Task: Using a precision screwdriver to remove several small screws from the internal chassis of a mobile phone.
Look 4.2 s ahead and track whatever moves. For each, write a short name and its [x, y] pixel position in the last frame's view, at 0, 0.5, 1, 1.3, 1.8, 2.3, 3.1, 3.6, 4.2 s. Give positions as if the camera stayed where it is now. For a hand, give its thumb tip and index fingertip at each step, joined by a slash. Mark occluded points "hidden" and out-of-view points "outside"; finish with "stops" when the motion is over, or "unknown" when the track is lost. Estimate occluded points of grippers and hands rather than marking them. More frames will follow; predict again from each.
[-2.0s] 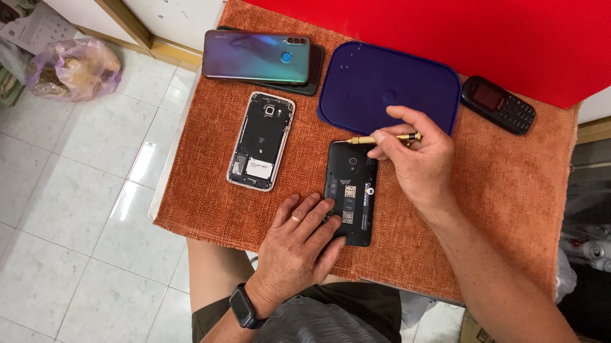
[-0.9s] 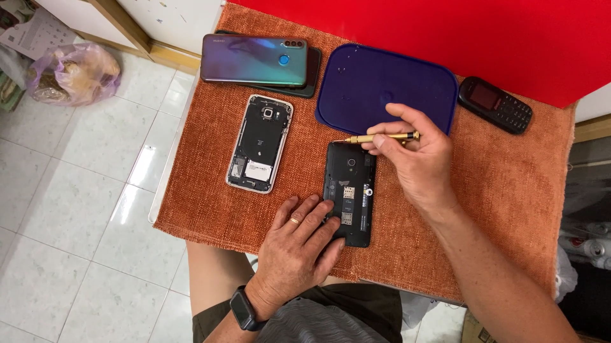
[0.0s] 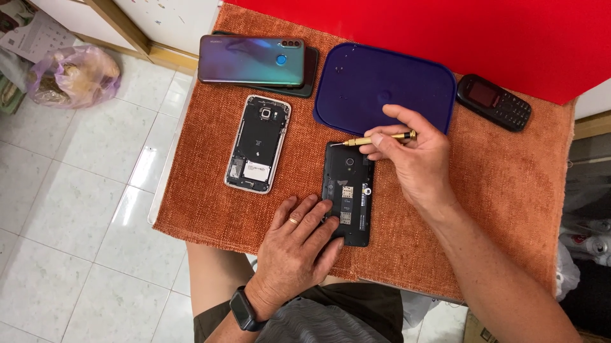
gold precision screwdriver: [376, 139] [377, 139] [364, 144] [331, 132] hidden hidden hidden hidden hidden
left hand: [345, 239]/[337, 221] [344, 238]/[337, 222] [343, 239]/[337, 222] [343, 239]/[336, 223] [343, 239]/[336, 222] [343, 239]/[336, 222] [346, 248]/[341, 216] [346, 251]/[340, 212] [351, 249]/[343, 210]
right hand: [372, 137]/[382, 109] [373, 136]/[382, 109] [355, 147]/[345, 123] [333, 137]/[307, 116] [329, 133]/[302, 122] [319, 126]/[319, 109] [328, 138]/[292, 121] [332, 129]/[308, 110] [325, 120]/[306, 107]

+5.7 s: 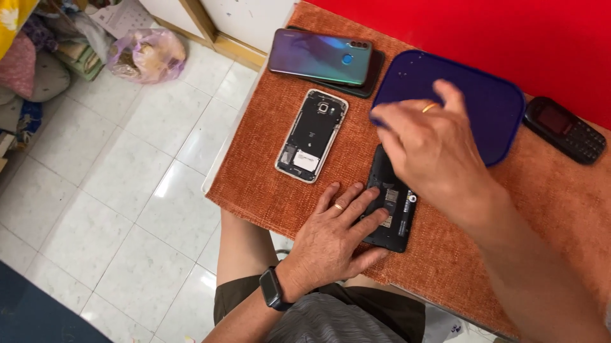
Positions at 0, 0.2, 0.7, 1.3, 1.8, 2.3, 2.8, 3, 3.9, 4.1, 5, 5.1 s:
gold precision screwdriver: [426, 110] hidden hidden hidden hidden hidden hidden hidden [400, 132] [401, 130] [403, 127] hidden
right hand: [382, 129]/[375, 113] [393, 136]/[371, 102] [389, 130]/[367, 103] [389, 140]/[355, 118] [388, 129]/[366, 112] [388, 132]/[371, 108] [390, 135]/[363, 111] [392, 129]/[372, 106] [393, 138]/[371, 104] [387, 133]/[377, 106] [397, 123]/[384, 106] [394, 140]/[368, 110]

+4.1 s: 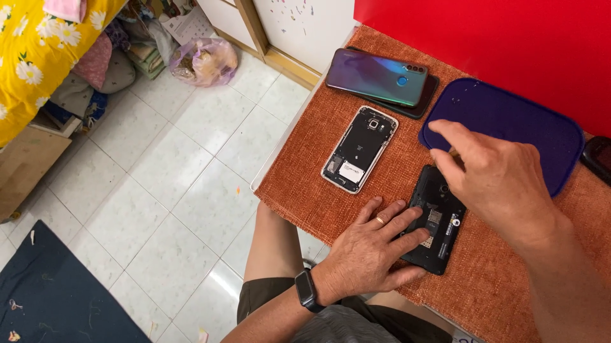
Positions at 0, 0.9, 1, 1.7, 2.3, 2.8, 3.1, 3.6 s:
right hand: [438, 154]/[431, 127] [450, 145]/[439, 128] [445, 162]/[421, 130] [440, 158]/[415, 133] [438, 153]/[437, 133] [439, 154]/[423, 131] [445, 151]/[425, 122] [440, 149]/[428, 123]

